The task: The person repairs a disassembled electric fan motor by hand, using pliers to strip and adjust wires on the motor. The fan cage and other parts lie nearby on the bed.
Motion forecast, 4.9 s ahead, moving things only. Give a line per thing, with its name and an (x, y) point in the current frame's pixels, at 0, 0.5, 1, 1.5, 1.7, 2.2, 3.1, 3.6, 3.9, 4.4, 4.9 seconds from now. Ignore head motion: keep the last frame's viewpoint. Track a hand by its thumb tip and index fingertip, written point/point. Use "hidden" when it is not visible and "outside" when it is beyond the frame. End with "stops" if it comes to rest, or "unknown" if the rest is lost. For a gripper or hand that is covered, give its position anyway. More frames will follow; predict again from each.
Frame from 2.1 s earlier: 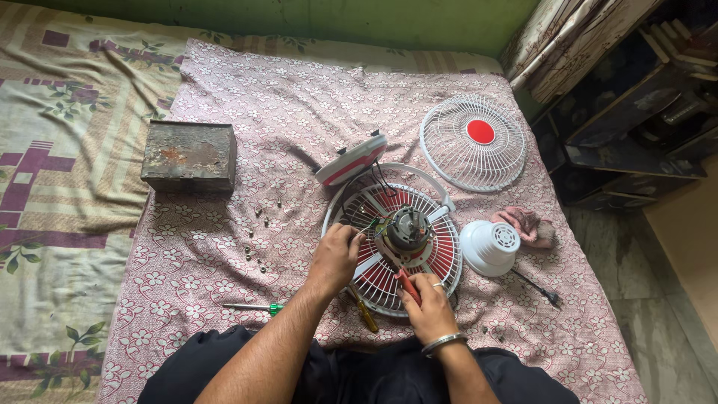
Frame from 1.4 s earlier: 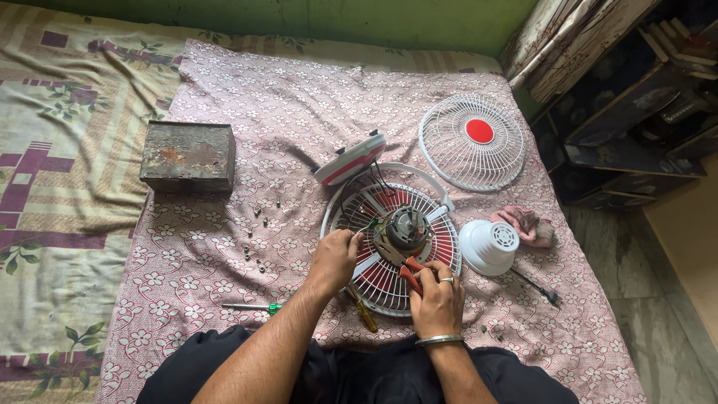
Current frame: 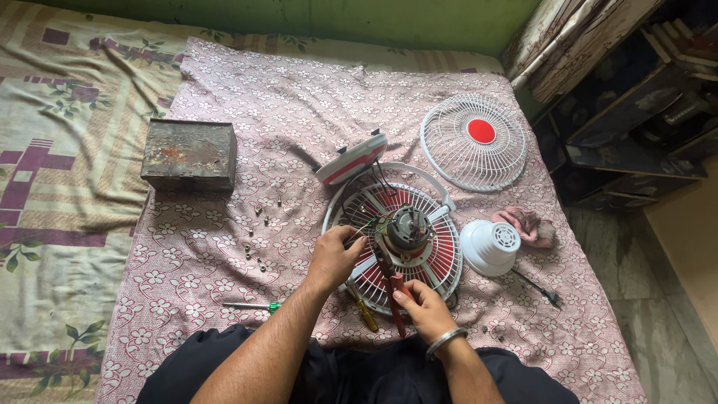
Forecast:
right hand: (396, 293)/(396, 297) (394, 290)/(394, 292) (398, 286)/(401, 285) (402, 282)/(387, 289) (398, 286)/(383, 277) (390, 293)/(411, 275) (405, 288)/(418, 268) (400, 295)/(406, 269) (390, 284)/(394, 293) (385, 296)/(402, 282) (386, 295)/(395, 281)

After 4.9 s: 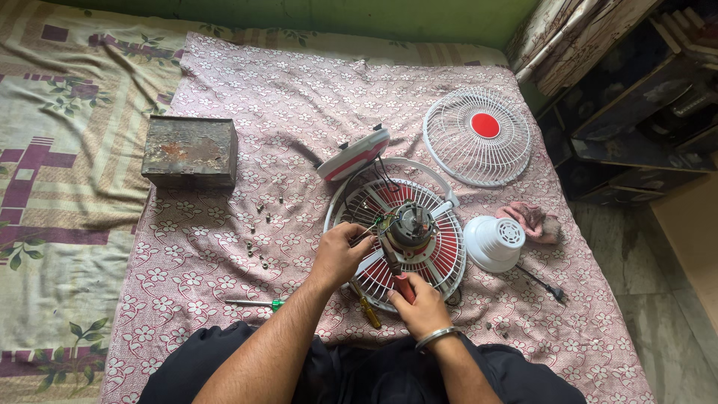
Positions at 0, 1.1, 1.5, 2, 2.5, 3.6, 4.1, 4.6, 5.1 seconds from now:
left hand: (372, 238)/(366, 237) (367, 235)/(363, 240) (367, 240)/(362, 239) (370, 246)/(362, 248) (369, 246)/(363, 245) (366, 240)/(363, 234) (367, 241)/(364, 235) (367, 240)/(364, 233) (358, 233)/(356, 230)
right hand: (389, 292)/(398, 278) (393, 292)/(404, 282) (392, 293)/(402, 281) (393, 293)/(401, 279) (390, 295)/(397, 280) (390, 291)/(390, 283) (389, 288)/(389, 280) (381, 305)/(388, 282) (386, 308)/(392, 287)

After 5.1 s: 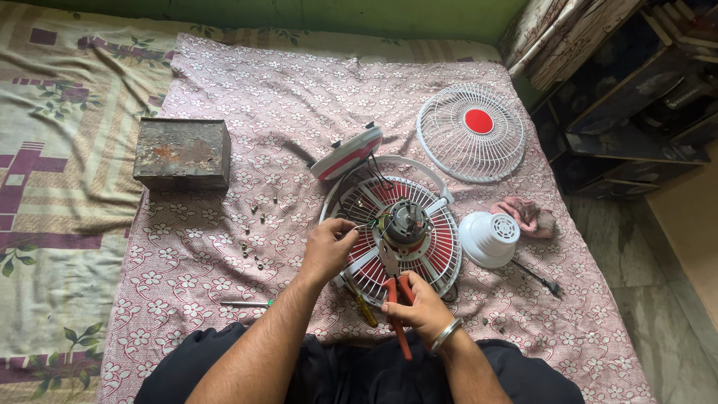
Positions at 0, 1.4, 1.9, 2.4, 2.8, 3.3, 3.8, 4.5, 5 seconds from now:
red-handled pliers: (396, 287) (404, 295) (390, 289) (385, 289) (386, 276) (389, 269) (388, 269) (394, 272) (386, 282)
left hand: (353, 232)/(351, 229) (360, 242)/(359, 233) (360, 232)/(359, 231) (358, 231)/(358, 233) (360, 231)/(360, 234) (363, 233)/(363, 236) (363, 235)/(364, 238) (360, 237)/(363, 247) (357, 233)/(359, 239)
right hand: (383, 306)/(388, 285) (408, 281)/(385, 297) (387, 286)/(379, 281) (387, 290)/(377, 289) (384, 286)/(382, 271) (383, 275)/(380, 266) (380, 272)/(378, 263) (389, 269)/(389, 263) (387, 288)/(378, 284)

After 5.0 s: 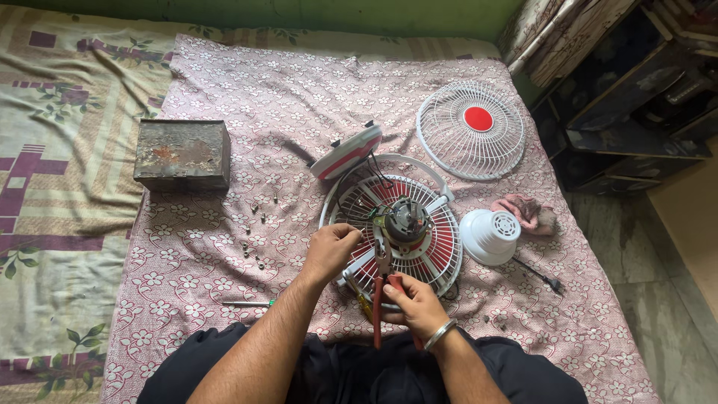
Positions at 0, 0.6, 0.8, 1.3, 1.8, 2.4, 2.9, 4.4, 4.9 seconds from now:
red-handled pliers: (387, 282) (412, 272) (420, 270) (422, 269) (418, 271) (422, 270) (429, 271) (397, 282) (402, 283)
thin white wire: hidden (385, 261) (391, 267) (391, 264) (393, 268) (391, 261) (390, 267) (363, 224) (364, 228)
left hand: (357, 233)/(359, 239) (385, 254)/(390, 255) (390, 260)/(395, 260) (388, 262)/(389, 259) (391, 265)/(393, 260) (392, 271)/(392, 247) (397, 280)/(398, 253) (370, 234)/(365, 216) (372, 238)/(367, 219)
right hand: (388, 287)/(379, 284) (397, 273)/(402, 267) (399, 272)/(409, 261) (404, 270)/(412, 260) (400, 273)/(408, 261) (405, 270)/(412, 260) (414, 266)/(418, 263) (393, 280)/(391, 273) (391, 283)/(401, 276)

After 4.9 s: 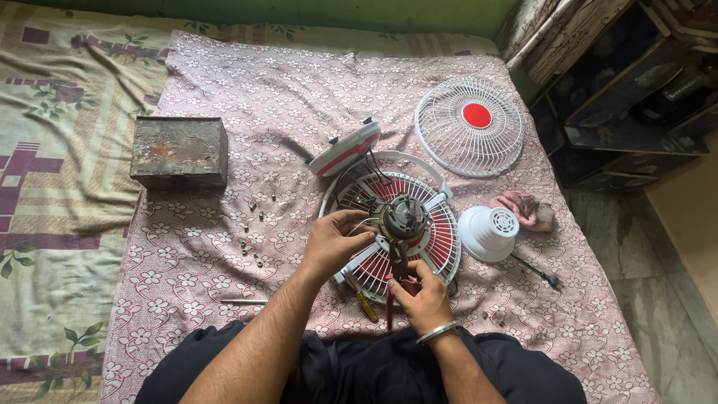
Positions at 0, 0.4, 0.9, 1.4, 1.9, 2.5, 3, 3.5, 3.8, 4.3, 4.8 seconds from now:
thin white wire: (362, 226) (361, 227) (357, 229) (350, 216) (359, 227) stops
left hand: (370, 236)/(366, 217) (368, 238)/(363, 217) (363, 239)/(363, 221) (354, 229)/(349, 211) (365, 238)/(363, 222) (367, 241)/(362, 223) (368, 247)/(366, 230) (366, 248)/(362, 230) stops
right hand: (390, 281)/(400, 273) (393, 283)/(403, 271) (394, 286)/(401, 270) (403, 285)/(410, 277) (398, 287)/(402, 274) (398, 287)/(405, 270) (400, 288)/(405, 273) stops

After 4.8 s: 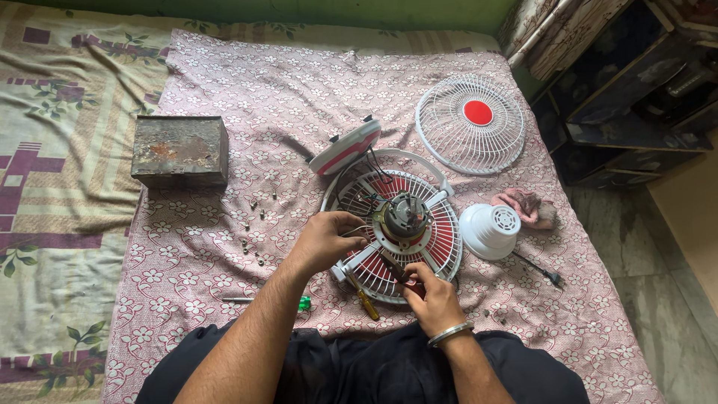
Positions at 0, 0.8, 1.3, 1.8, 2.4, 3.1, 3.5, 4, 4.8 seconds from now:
thin white wire: (357, 230) (359, 233) (361, 236) (364, 243) (363, 236) (364, 231) (362, 228) (355, 223) (360, 227)
left hand: (364, 243)/(361, 224) (366, 245)/(363, 230) (367, 250)/(366, 232) (369, 260)/(370, 236) (373, 251)/(376, 232) (373, 247)/(373, 228) (372, 240)/(370, 221) (364, 233)/(359, 215) (361, 223)/(364, 224)

